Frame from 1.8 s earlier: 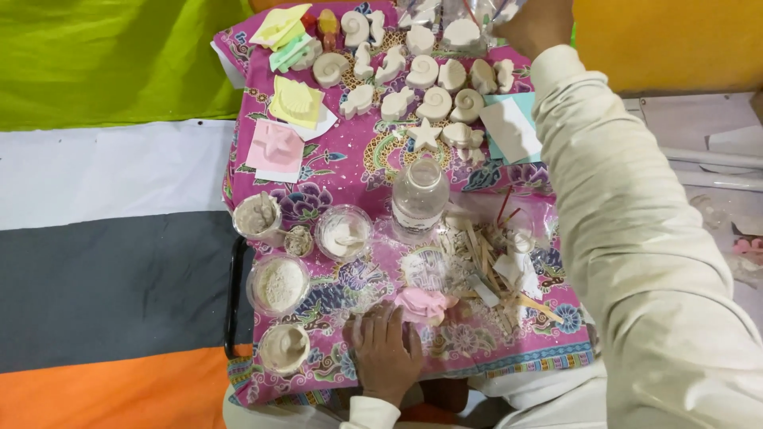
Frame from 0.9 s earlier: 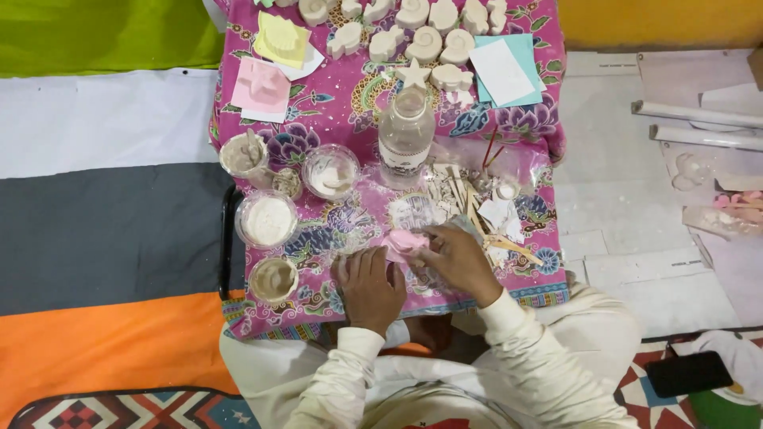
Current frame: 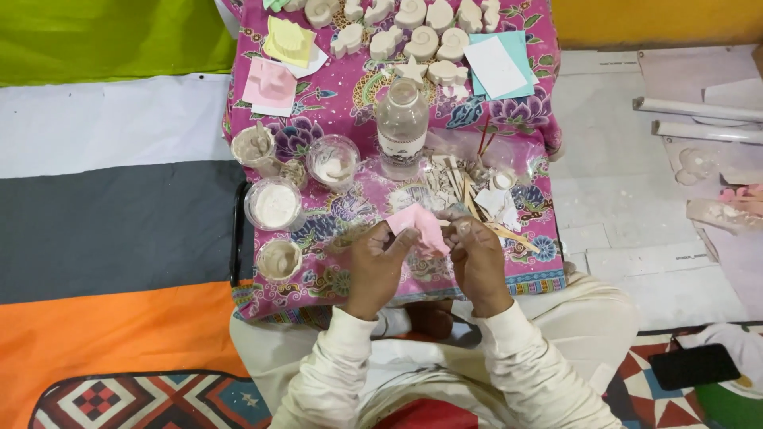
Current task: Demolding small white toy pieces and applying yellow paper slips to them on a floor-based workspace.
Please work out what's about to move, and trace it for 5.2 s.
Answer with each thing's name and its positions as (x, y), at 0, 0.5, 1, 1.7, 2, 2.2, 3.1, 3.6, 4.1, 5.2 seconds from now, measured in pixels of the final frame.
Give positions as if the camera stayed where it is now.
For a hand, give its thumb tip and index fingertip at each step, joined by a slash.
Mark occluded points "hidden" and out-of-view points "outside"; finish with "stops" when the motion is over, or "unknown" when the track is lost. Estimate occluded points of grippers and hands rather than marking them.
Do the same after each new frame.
pink silicone mold with yellow corner: (418, 226) (423, 224) (433, 240) (434, 231) (428, 242) (429, 246) (443, 228) (442, 228) (446, 226) (439, 234)
left hand: (416, 233)/(418, 230) (406, 222)/(417, 232) (447, 257)/(445, 242) (410, 220)/(414, 223) (415, 214)/(418, 231) (414, 213)/(415, 239) (424, 224)/(423, 230) (422, 226)/(424, 231) (434, 236)/(441, 231) (425, 237)/(443, 225)
right hand: (460, 228)/(447, 232) (424, 248)/(446, 199) (436, 226)/(434, 236) (445, 229)/(451, 223) (429, 244)/(435, 238) (454, 219)/(445, 235) (467, 209)/(461, 204) (471, 210)/(466, 209) (472, 205)/(467, 206) (460, 210)/(455, 208)

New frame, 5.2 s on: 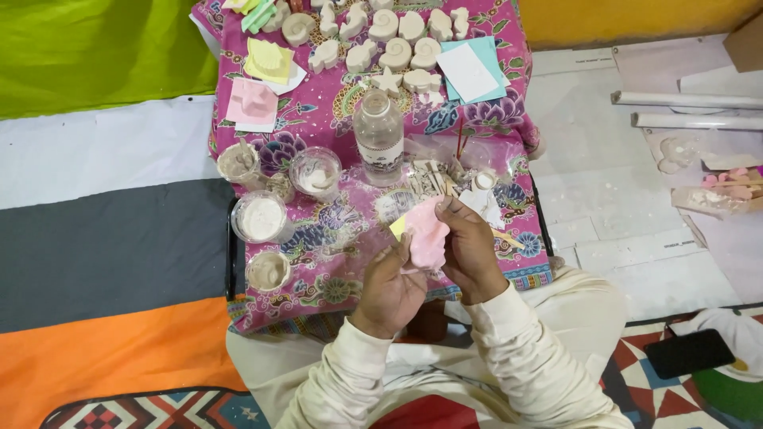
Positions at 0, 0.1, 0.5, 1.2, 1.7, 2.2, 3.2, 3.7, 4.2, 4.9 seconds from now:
pink silicone mold with yellow corner: (423, 232) (425, 232) (429, 227) (421, 242) (422, 242) (430, 248) (413, 246) (430, 252) (430, 249) (432, 240)
left hand: (407, 236)/(424, 223) (404, 232)/(423, 220) (409, 233)/(424, 245) (383, 226)/(403, 236) (404, 240)/(407, 224) (399, 239)/(408, 224) (400, 261)/(398, 229) (417, 245)/(421, 262) (411, 236)/(421, 251) (438, 262)/(431, 242)
right hand: (442, 207)/(437, 206) (448, 208)/(440, 204) (427, 245)/(464, 176) (442, 234)/(442, 201) (448, 228)/(446, 244) (466, 214)/(456, 233) (448, 243)/(429, 227) (449, 263)/(440, 211) (449, 258)/(449, 209) (433, 253)/(443, 206)

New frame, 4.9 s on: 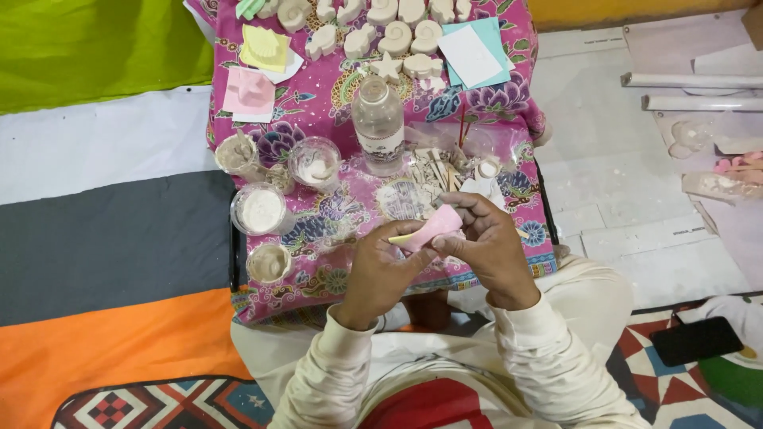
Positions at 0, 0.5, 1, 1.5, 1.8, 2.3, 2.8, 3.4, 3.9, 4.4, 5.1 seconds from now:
pink silicone mold with yellow corner: (430, 230) (415, 226) (410, 230) (426, 231) (419, 234) (415, 227) (424, 172) (290, 88) (294, 83) (305, 83) (305, 83)
yellow silicone shell mold: (263, 48) (263, 48) (263, 48) (263, 48) (263, 48) (263, 48) (263, 48) (263, 48) (263, 48) (245, 49) outside
left hand: (436, 252)/(429, 232) (416, 227)/(411, 226) (373, 204)/(389, 234) (417, 244)/(407, 234) (395, 239)/(392, 236) (390, 227)/(384, 223) (359, 228)/(351, 224) (343, 241)/(343, 239) (327, 238)/(333, 237) (340, 243)/(337, 238) (339, 242)/(336, 236)
right hand: (431, 243)/(442, 196) (450, 191)/(436, 181) (434, 224)/(415, 191) (429, 243)/(422, 230) (429, 244)/(428, 243) (424, 229)/(425, 224) (427, 198)/(432, 192) (291, 91)/(295, 86) (292, 83)/(306, 57) (242, 44)/(257, 27) (237, 14)/(255, 23)

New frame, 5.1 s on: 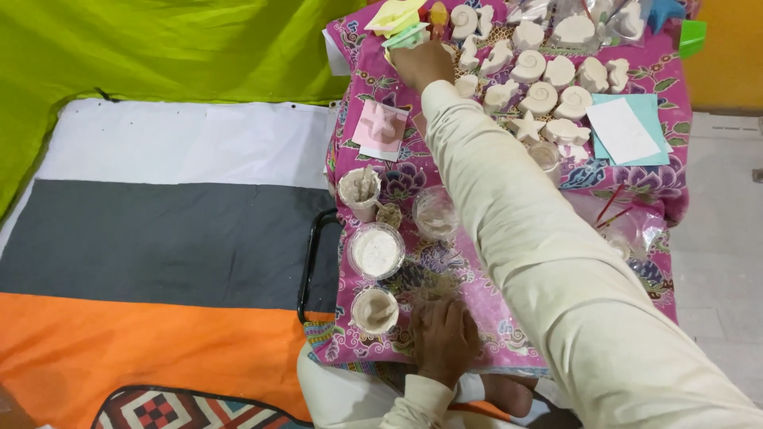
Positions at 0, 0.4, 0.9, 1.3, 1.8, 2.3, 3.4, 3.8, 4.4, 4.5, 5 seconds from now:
yellow silicone shell mold: (424, 46) (454, 12) (495, 145) (510, 254) (505, 272) (498, 273) (523, 287) (503, 283) stops
white paper card: hidden (421, 31) (485, 189) (524, 278) (522, 296) (523, 297) (535, 288) (538, 298) (535, 299) (531, 299) (525, 306)
left hand: (465, 313)/(463, 306) (469, 315)/(466, 306) (472, 319)/(465, 305) (485, 320)/(475, 310) (525, 315)/(504, 273) (520, 314)/(500, 283) (529, 310)/(513, 279) (533, 312)/(521, 287) (532, 307)/(515, 290) (532, 306)/(513, 290) (518, 311)/(499, 286)
right hand: (401, 58)/(411, 67) outside (500, 204)/(495, 161) (549, 287)/(551, 264) (563, 297)/(550, 286) (568, 323)/(555, 311) (586, 316)/(586, 305) (577, 305)/(593, 275) (558, 291)/(562, 282) (559, 293)/(561, 286) (564, 317)/(556, 314)

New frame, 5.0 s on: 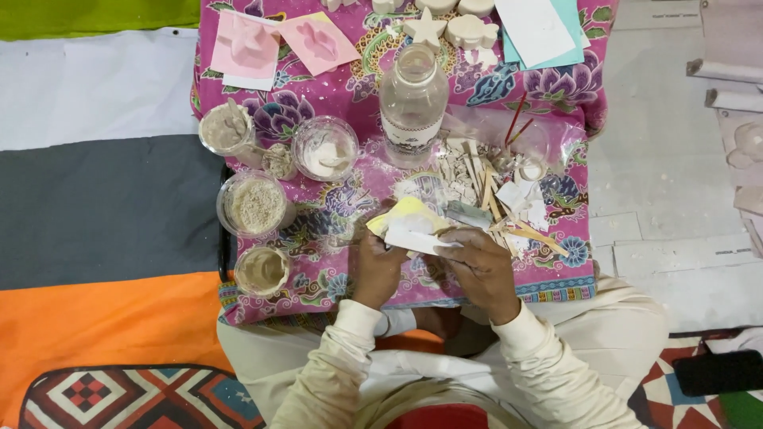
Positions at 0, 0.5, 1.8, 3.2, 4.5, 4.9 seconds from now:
yellow silicone shell mold: (407, 219) (386, 217) (387, 219) (399, 221) (398, 205) (396, 207)
white paper card: (420, 242) (425, 228) (410, 226) (540, 33) stops
left hand: (412, 247)/(394, 224) (408, 246)/(389, 226) (389, 236)/(386, 227) (379, 229)/(387, 214) (380, 221)/(380, 226) (378, 220)/(374, 229)
right hand: (442, 251)/(434, 249) (454, 237)/(473, 207) (422, 228)/(426, 229) (596, 6)/outside (398, 228)/(394, 212) (398, 228)/(398, 223)

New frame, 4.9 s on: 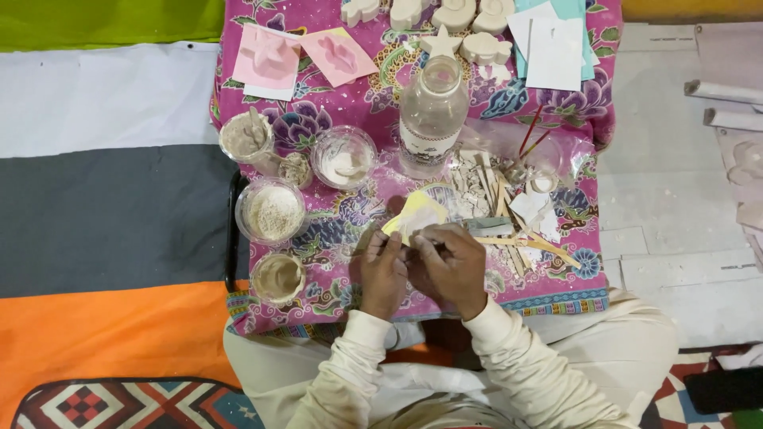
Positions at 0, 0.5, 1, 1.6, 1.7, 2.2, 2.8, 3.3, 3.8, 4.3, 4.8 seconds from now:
thin metal blade tool: (429, 243) (432, 235) (428, 237) (445, 241) (447, 234) hidden hidden hidden hidden hidden hidden
left hand: (395, 229)/(391, 238) (396, 232)/(394, 237) (405, 253)/(406, 243) (417, 246)/(411, 256) (413, 239)/(407, 249) (392, 234)/(388, 239) (393, 236)/(382, 223) (409, 235)/(406, 224) (401, 234)/(404, 226) (399, 234)/(401, 223) (393, 231)/(402, 226)
right hand: (417, 238)/(417, 233) (420, 230)/(412, 218) (407, 245)/(415, 224) (429, 240)/(430, 233) (439, 237)/(436, 231) (455, 237)/(458, 237) (429, 242)/(428, 239) (443, 229)/(439, 234) (447, 227)/(442, 235) (437, 229)/(435, 231) (434, 236)/(436, 215)

